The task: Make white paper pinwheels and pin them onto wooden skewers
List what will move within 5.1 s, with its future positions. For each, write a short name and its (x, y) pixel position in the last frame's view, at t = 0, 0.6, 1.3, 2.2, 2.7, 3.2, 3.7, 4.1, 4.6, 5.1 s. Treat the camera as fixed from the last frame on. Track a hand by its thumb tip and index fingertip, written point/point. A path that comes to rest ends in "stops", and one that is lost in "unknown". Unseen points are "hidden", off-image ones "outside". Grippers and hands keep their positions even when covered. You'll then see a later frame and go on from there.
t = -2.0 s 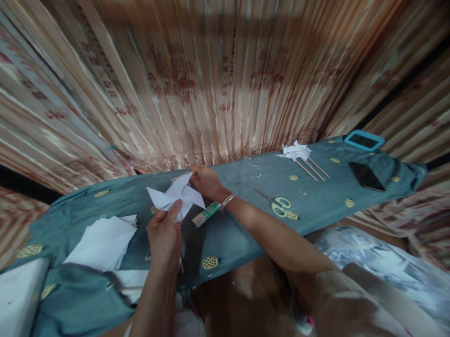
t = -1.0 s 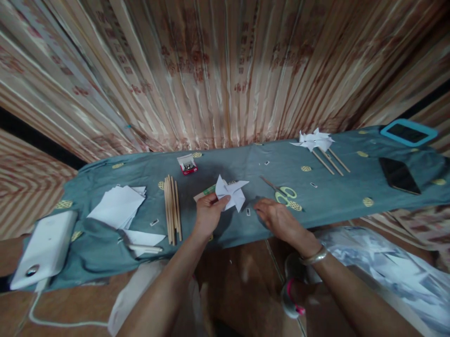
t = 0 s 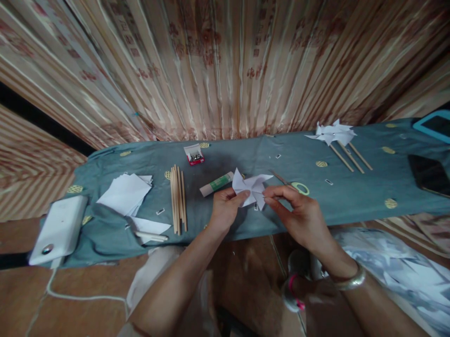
left hand: (253, 191)/(251, 192) (260, 194)/(257, 194) (260, 197)/(256, 198) (260, 198)/(258, 196) (261, 199)/(257, 197) (263, 200)/(259, 199) (262, 198)/(257, 196) stops

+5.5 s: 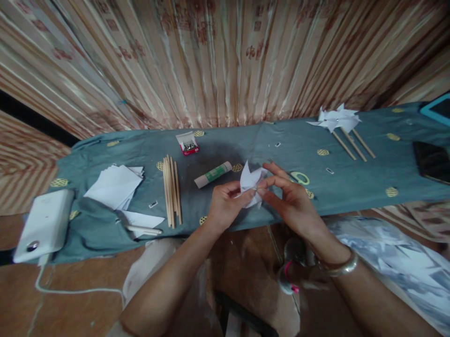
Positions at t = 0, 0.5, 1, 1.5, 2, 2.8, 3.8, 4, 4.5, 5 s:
right hand: (257, 190)/(258, 190) (256, 192)/(263, 171) (255, 194)/(263, 167) (253, 190)/(264, 167) (255, 189)/(263, 170) (254, 189)/(263, 171) (253, 189)/(260, 172) (255, 189)/(262, 172) (256, 192)/(259, 177) (256, 194)/(259, 179)

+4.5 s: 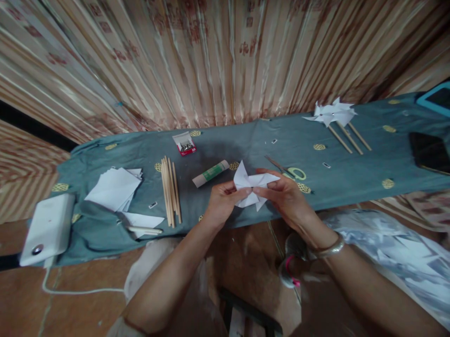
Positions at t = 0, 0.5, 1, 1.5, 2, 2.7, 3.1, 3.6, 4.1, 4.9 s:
white paper pinwheel: (252, 187) (252, 188) (250, 188) (247, 191) (254, 182) (257, 183) (257, 186) (250, 210) (269, 207) (272, 209)
wooden skewer: hidden hidden hidden hidden hidden hidden (176, 193) (223, 207) (244, 212) (243, 219)
left hand: (257, 190)/(251, 188) (258, 192)/(252, 189) (256, 193)/(251, 190) (254, 192)/(249, 191) (202, 167)/(210, 172) (177, 178)/(177, 169) (181, 174)/(179, 165) (238, 189)/(238, 189) (262, 202)/(259, 207) (265, 206)/(258, 216)
right hand: (252, 188)/(255, 174) (251, 191)/(255, 176) (250, 192)/(251, 181) (245, 193)/(248, 188) (252, 182)/(254, 181) (256, 183)/(258, 181) (255, 186)/(259, 182) (253, 212)/(257, 189) (283, 206)/(278, 188) (290, 208)/(287, 190)

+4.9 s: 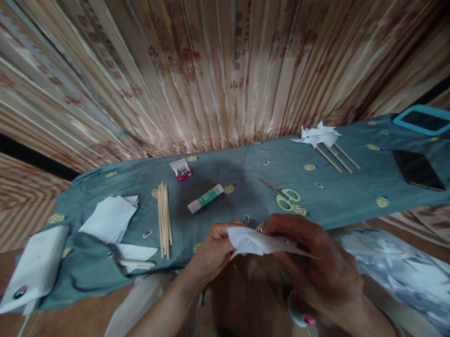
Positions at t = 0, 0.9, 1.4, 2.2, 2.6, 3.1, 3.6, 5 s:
white paper pinwheel: (262, 243) (262, 226) (255, 218) (251, 215) (250, 215) (253, 215) (250, 229) (249, 233)
metal thumbtack: hidden (262, 225) (255, 218) (250, 215) (250, 215) (253, 215) (250, 229) hidden
wooden skewer: (236, 254) (233, 258) (231, 263) (234, 265) (234, 263) (237, 264) (246, 287) (253, 288)
left hand: (256, 239)/(250, 248) (256, 237)/(251, 250) (253, 240)/(249, 244) (249, 234)/(249, 235) (249, 234)/(248, 234) (253, 234)/(251, 236) (255, 257)/(257, 257) (261, 261)/(257, 264)
right hand: (280, 241)/(273, 224) (267, 225)/(270, 208) (255, 220)/(258, 218) (249, 216)/(249, 211) (247, 218)/(248, 211) (251, 216)/(251, 212) (249, 231)/(249, 218) (249, 234)/(254, 228)

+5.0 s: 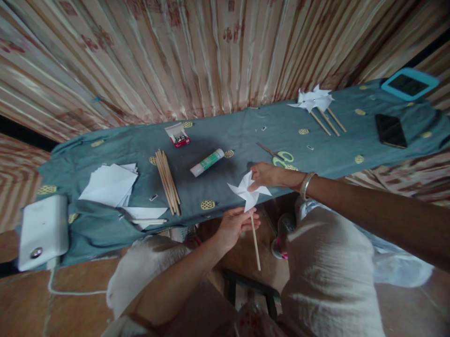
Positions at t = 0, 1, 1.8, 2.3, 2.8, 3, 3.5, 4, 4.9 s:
white paper pinwheel: (249, 190) (249, 180) (231, 131) (235, 130) (244, 129) (251, 134) (246, 129) (248, 130) (252, 135)
metal thumbtack: hidden hidden (231, 131) (235, 130) (244, 129) (251, 134) (246, 130) (248, 131) (253, 134)
wooden skewer: (254, 228) (251, 223) (240, 167) (237, 167) (241, 166) (245, 170) (242, 166) (244, 165) (246, 169)
left hand: (260, 208)/(256, 212) (257, 203)/(255, 205) (243, 150)/(240, 152) (242, 150)/(238, 150) (247, 160)/(242, 159) (251, 164)/(246, 163) (248, 161)/(242, 159) (250, 160)/(244, 160) (253, 163)/(246, 162)
right hand: (248, 191)/(252, 186) (244, 181)/(247, 179) (240, 171)/(241, 175) (233, 171)/(238, 178) (270, 135)/(269, 145) (272, 135)/(272, 138) (260, 141)/(263, 147) (252, 150)/(252, 155) (269, 137)/(269, 140)

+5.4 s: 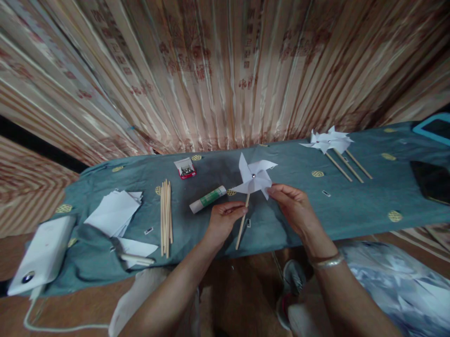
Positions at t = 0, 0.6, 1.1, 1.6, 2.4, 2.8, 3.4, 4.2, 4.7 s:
right hand: (267, 191)/(269, 193) (262, 195)/(265, 201) (255, 198)/(258, 202) (272, 186)/(274, 201) (269, 188)/(271, 190) (266, 193)/(268, 194) (259, 196)/(263, 204) (261, 191)/(264, 206) (272, 184)/(273, 186)

